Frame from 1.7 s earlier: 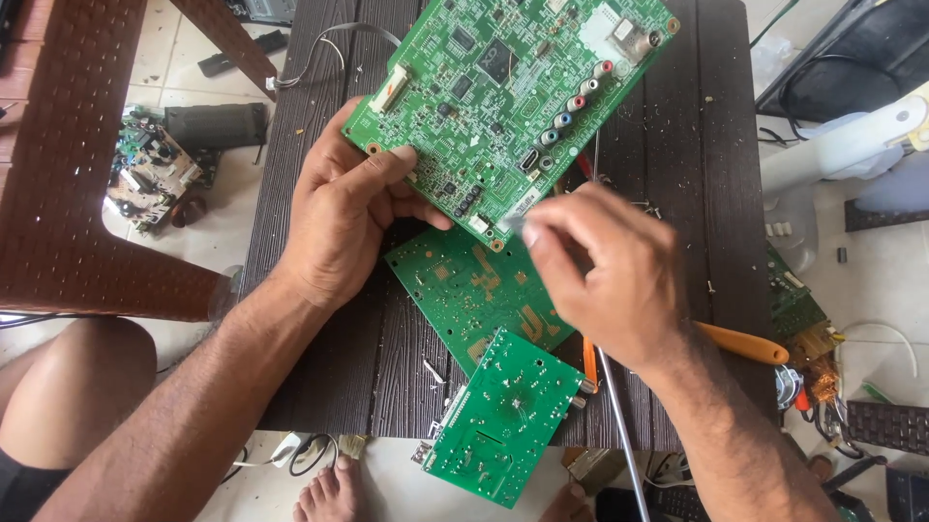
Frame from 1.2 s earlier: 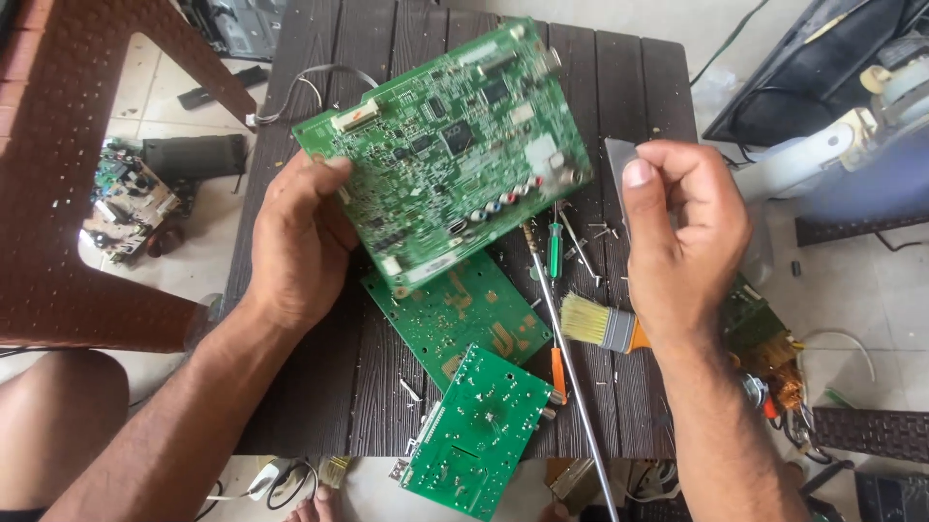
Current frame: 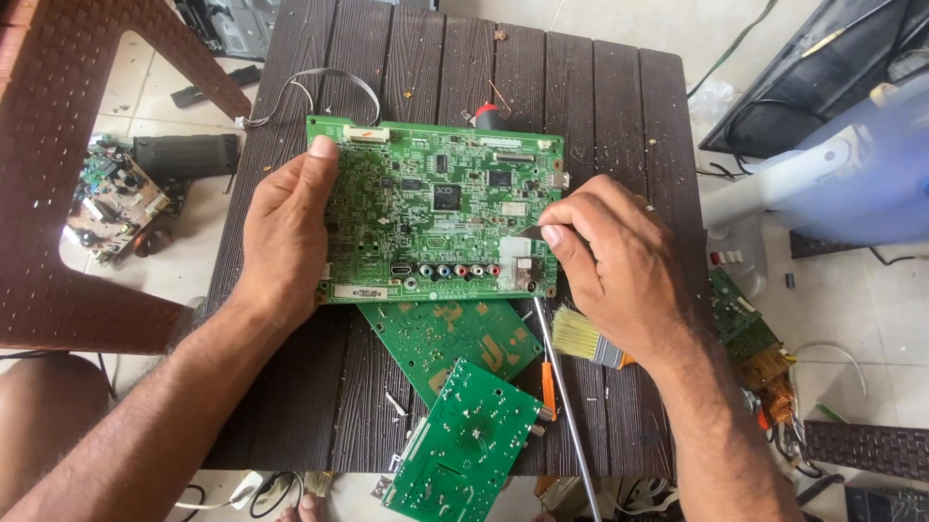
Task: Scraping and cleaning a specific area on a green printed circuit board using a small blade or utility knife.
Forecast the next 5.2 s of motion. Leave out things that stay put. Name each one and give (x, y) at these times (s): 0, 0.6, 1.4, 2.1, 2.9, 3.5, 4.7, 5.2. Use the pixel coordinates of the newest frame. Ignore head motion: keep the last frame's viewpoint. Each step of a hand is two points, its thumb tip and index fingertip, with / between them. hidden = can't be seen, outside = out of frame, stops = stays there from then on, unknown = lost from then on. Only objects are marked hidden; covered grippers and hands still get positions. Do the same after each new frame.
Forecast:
small metal blade: (531, 232) (545, 239) stops
left hand: (325, 145)/(323, 204) (360, 160)/(374, 158) stops
right hand: (550, 222)/(551, 232) (565, 232)/(562, 242) (569, 235)/(568, 248) (573, 235)/(567, 244) (565, 238)/(563, 251) stops

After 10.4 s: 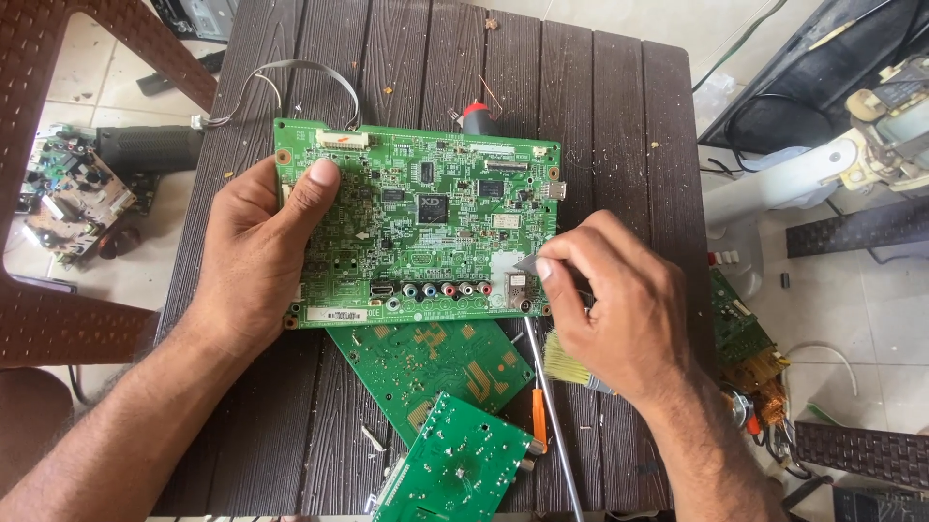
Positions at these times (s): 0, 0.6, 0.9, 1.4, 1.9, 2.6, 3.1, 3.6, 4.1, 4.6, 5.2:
large green circuit board with ports: (421, 223) (420, 224) (418, 224) (418, 223) (417, 223) (409, 232) (405, 225) stops
small metal blade: (525, 264) (528, 259) (538, 253) (537, 258) (532, 254) (631, 214) (605, 217) (548, 246) (541, 243) (557, 229) (560, 226)
left hand: (328, 166)/(340, 180) (326, 167)/(345, 168) (322, 165)/(341, 167) (325, 164)/(340, 170) (323, 163)/(339, 166) (284, 177)/(315, 176) (281, 172)/(299, 208) (295, 149)/(301, 205) (292, 156)/(303, 209) (303, 150)/(315, 203) (307, 149)/(313, 208)
right hand: (549, 258)/(549, 266) (550, 254)/(554, 261) (564, 247)/(564, 257) (563, 251)/(560, 253) (556, 247)/(556, 250) (659, 221)/(651, 221) (633, 224)/(615, 233) (569, 237)/(555, 236) (568, 238)/(556, 233) (579, 226)/(571, 211) (582, 226)/(574, 214)

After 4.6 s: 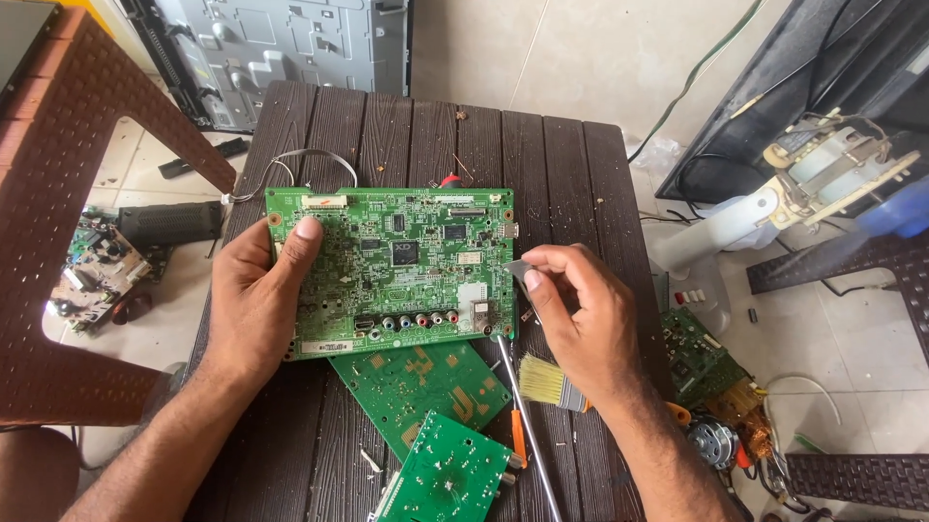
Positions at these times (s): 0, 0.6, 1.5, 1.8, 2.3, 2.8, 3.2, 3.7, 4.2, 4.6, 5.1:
small metal blade: (517, 270) (521, 268) (524, 272) (518, 279) (516, 282) (506, 288) stops
left hand: (315, 217)/(323, 258) (319, 217)/(322, 261) (316, 218)/(318, 265) (316, 215)/(318, 262) (311, 216)/(313, 262) (317, 215)/(321, 265) (330, 216)/(333, 265) (330, 225)/(331, 270) stops
right hand: (534, 267)/(527, 255) (538, 267)/(530, 258) (542, 270)/(535, 263) (536, 276)/(526, 269) (533, 279)/(522, 272) (524, 284)/(514, 279) (517, 279)/(508, 273) (522, 279)/(512, 273) (519, 275)/(508, 269) (512, 284)/(502, 277) (520, 283)/(509, 278)

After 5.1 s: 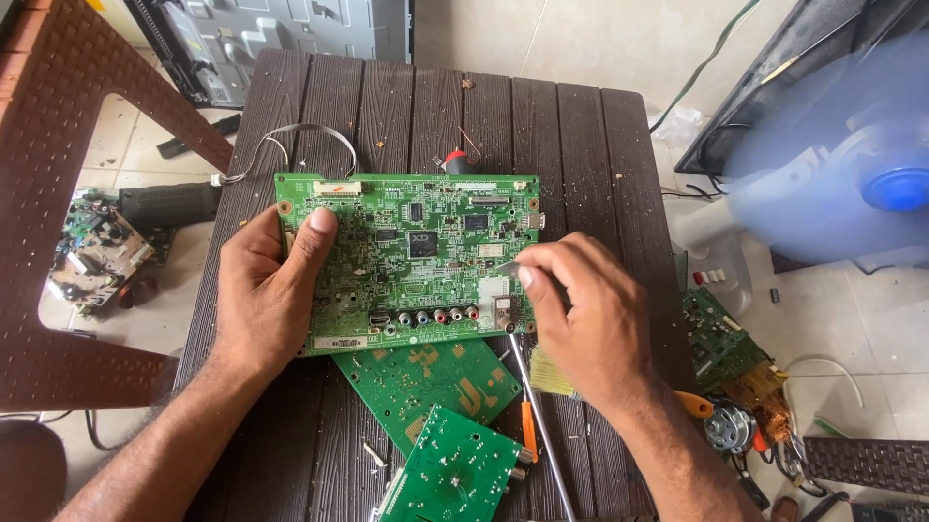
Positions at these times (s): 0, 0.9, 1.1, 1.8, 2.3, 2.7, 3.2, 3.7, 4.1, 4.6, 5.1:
right hand: (530, 267)/(518, 261) (533, 259)/(519, 253) (536, 257)/(528, 250) (538, 256)/(532, 251) (534, 258)/(524, 253) (532, 262)/(518, 256) (533, 261)/(524, 256) (527, 267)/(514, 264) (529, 264)/(518, 259) (517, 269)/(504, 266) (511, 272)/(498, 269)

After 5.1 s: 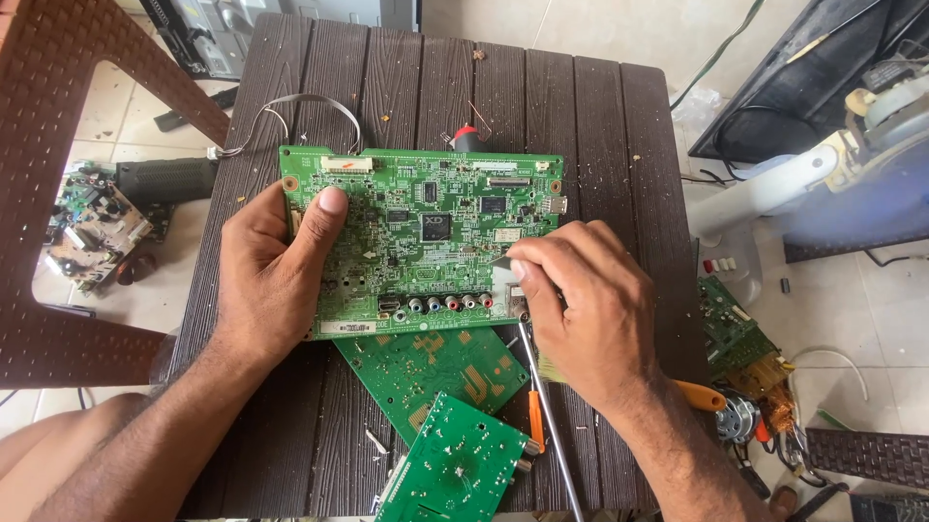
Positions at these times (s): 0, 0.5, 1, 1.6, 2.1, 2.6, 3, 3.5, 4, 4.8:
large green circuit board with ports: (424, 241) (424, 242) (425, 242) (429, 243) (428, 243) (429, 245) (430, 246) (437, 250) (432, 249) (437, 256)
small metal blade: (502, 262) (494, 268) (498, 266) (493, 275) (491, 278) (486, 275) (503, 269) (517, 264) (501, 268) (418, 244)
left hand: (339, 186)/(337, 234) (340, 186)/(338, 233) (338, 192)/(338, 236) (339, 193)/(337, 236) (336, 192)/(336, 235) (338, 196)/(336, 235) (339, 197)/(313, 243) (343, 205)/(297, 256) (335, 202)/(359, 210) (316, 194)/(342, 266)
right hand: (523, 257)/(509, 253) (515, 264)/(500, 261) (514, 260)/(505, 259) (513, 271)/(497, 268) (513, 270)/(497, 268) (504, 275)/(491, 270) (517, 272)/(516, 262) (531, 263)/(530, 254) (516, 272)/(514, 261) (438, 232)/(426, 236)

